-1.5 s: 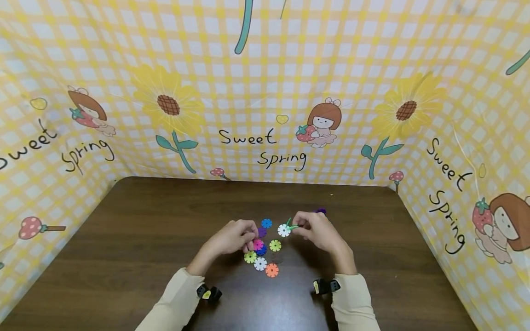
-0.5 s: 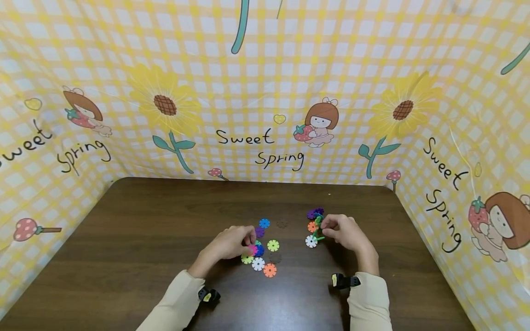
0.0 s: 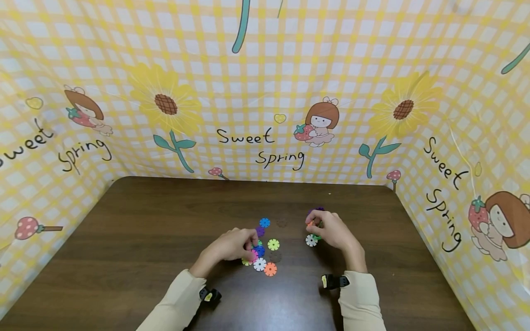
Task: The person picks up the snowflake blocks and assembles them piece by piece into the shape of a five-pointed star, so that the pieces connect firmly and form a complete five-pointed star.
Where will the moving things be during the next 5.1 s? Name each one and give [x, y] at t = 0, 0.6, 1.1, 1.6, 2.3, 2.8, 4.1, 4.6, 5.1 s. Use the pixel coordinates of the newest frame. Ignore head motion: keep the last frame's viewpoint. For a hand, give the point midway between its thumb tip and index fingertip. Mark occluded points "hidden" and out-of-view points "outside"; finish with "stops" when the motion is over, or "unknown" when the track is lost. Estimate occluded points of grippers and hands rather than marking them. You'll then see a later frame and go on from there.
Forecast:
pink snowflake block: [253, 256] [259, 252] [260, 255] [260, 253] [260, 245] [260, 240] [262, 246] [260, 240] [260, 236]
yellow-green snowflake block: [274, 245] [274, 245] [272, 244] [275, 245] [272, 238] [270, 234] [270, 239] [266, 232] [264, 227]
left hand: [247, 250] [251, 253] [252, 253] [252, 251] [251, 242] [251, 236] [256, 241] [252, 236] [251, 233]
right hand: [298, 226] [271, 239] [262, 243] [264, 245] [260, 241] [261, 236] [258, 241] [263, 253] [269, 257]

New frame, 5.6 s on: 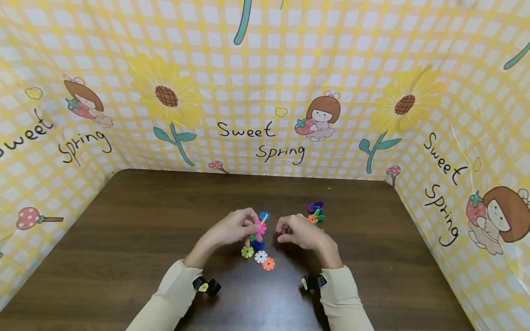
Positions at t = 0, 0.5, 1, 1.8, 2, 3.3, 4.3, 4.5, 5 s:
pink snowflake block: [262, 228] [262, 230] [264, 232] [264, 230] [266, 230] [296, 237] [304, 236] stops
yellow-green snowflake block: [264, 219] [267, 221] [269, 222] [268, 221] [269, 222] [299, 228] hidden hidden [305, 227]
brown snowflake block: [277, 238] [274, 229] [272, 227] [271, 225] [272, 226] [302, 232] hidden hidden hidden
purple snowflake block: hidden hidden hidden hidden hidden [259, 225] [251, 235] [249, 235] [245, 236]
left hand: [252, 226] [253, 227] [255, 227] [256, 226] [256, 227] [251, 230] [247, 238] [246, 236] [239, 235]
right hand: [268, 236] [269, 229] [263, 228] [262, 229] [264, 228] [294, 230] [280, 224] [272, 228] [257, 237]

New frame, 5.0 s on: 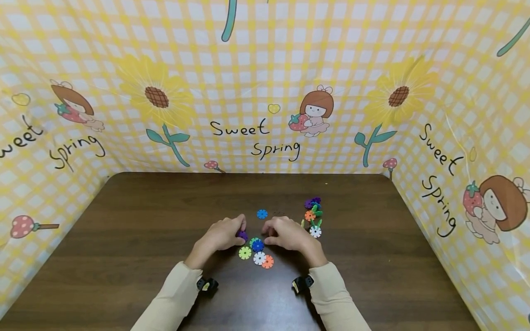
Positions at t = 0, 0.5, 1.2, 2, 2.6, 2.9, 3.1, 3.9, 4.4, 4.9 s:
purple snowflake block: [242, 235] [247, 231] [254, 227] [258, 226] [263, 225] [263, 221] [264, 220] [261, 224] stops
dark blue snowflake block: [258, 245] [258, 245] [266, 229] [264, 223] [267, 217] [268, 214] [268, 213] [264, 217] stops
white snowflake block: [259, 258] [259, 258] [259, 258] [259, 258] [259, 258] [259, 258] [259, 258] [259, 258] [265, 257] [270, 247]
left hand: [236, 235] [243, 232] [246, 224] [250, 222] [255, 220] [255, 216] [255, 216] [252, 220] stops
right hand: [255, 236] [250, 244] [258, 227] [259, 222] [258, 218] [261, 214] [262, 214] [256, 223] [255, 254] [261, 246]

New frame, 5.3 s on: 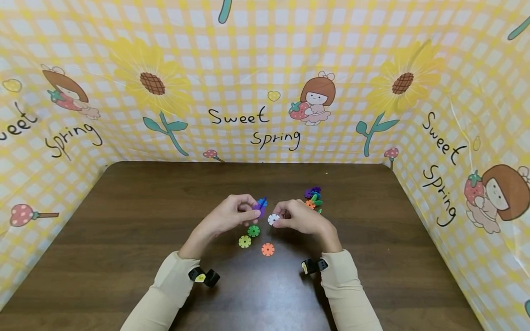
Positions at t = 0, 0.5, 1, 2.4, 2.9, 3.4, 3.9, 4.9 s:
purple snowflake block: [259, 211] [260, 207] [261, 209] [262, 213] [273, 224] [293, 228] [304, 219] [308, 217]
dark blue snowflake block: [263, 204] [266, 202] [266, 201] [265, 207] [276, 217] [296, 220] [306, 210] [311, 214]
white snowflake block: [273, 220] [275, 212] [272, 208] [269, 210] [281, 221] [298, 224] [311, 212] hidden
green snowflake block: [253, 231] [253, 231] [253, 231] [253, 231] [253, 231] [254, 230] [254, 230] [251, 220]
left hand: [251, 212] [251, 211] [250, 210] [253, 216] [251, 216] [248, 224] [248, 229] [245, 222]
right hand: [264, 221] [267, 213] [265, 209] [262, 212] [274, 221] [293, 222] [304, 206] [265, 240]

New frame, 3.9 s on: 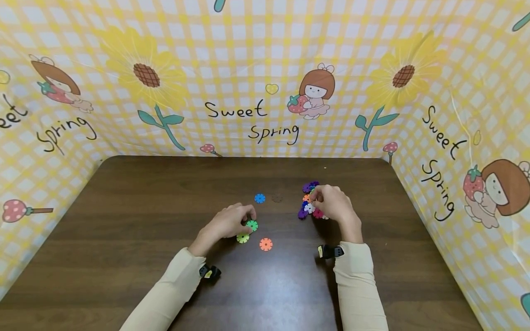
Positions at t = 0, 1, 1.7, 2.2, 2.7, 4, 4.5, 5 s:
green snowflake block: [252, 225] [249, 216] [253, 205] [254, 202] stops
orange snowflake block: [266, 244] [266, 244] [267, 240] [269, 216] [266, 205] [266, 198] [261, 193] [261, 195]
left hand: [246, 225] [243, 217] [246, 208] [246, 203] stops
right hand: [302, 202] [263, 236] [258, 239] [259, 216] [260, 206] [254, 199] [266, 196] [264, 206]

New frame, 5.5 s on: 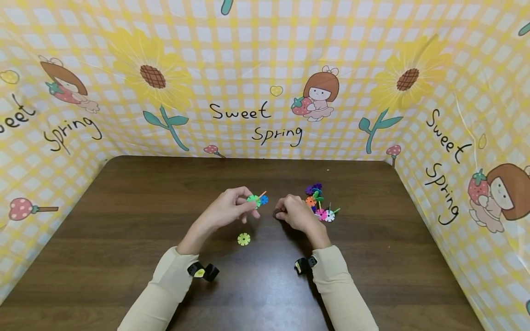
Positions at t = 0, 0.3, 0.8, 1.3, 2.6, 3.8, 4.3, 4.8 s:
orange snowflake block: [262, 195] [262, 195] [263, 195] [264, 196] [259, 196] [261, 207] stops
brown snowflake block: [276, 211] [272, 209] [268, 203] [266, 203] [257, 204] [259, 215] stops
light blue snowflake block: [263, 200] [263, 200] [263, 200] [263, 200] [263, 200] [281, 223] [275, 211] [274, 208]
right hand: [267, 213] [264, 211] [259, 206] [260, 206] [254, 199] [269, 219] [268, 210] [266, 209]

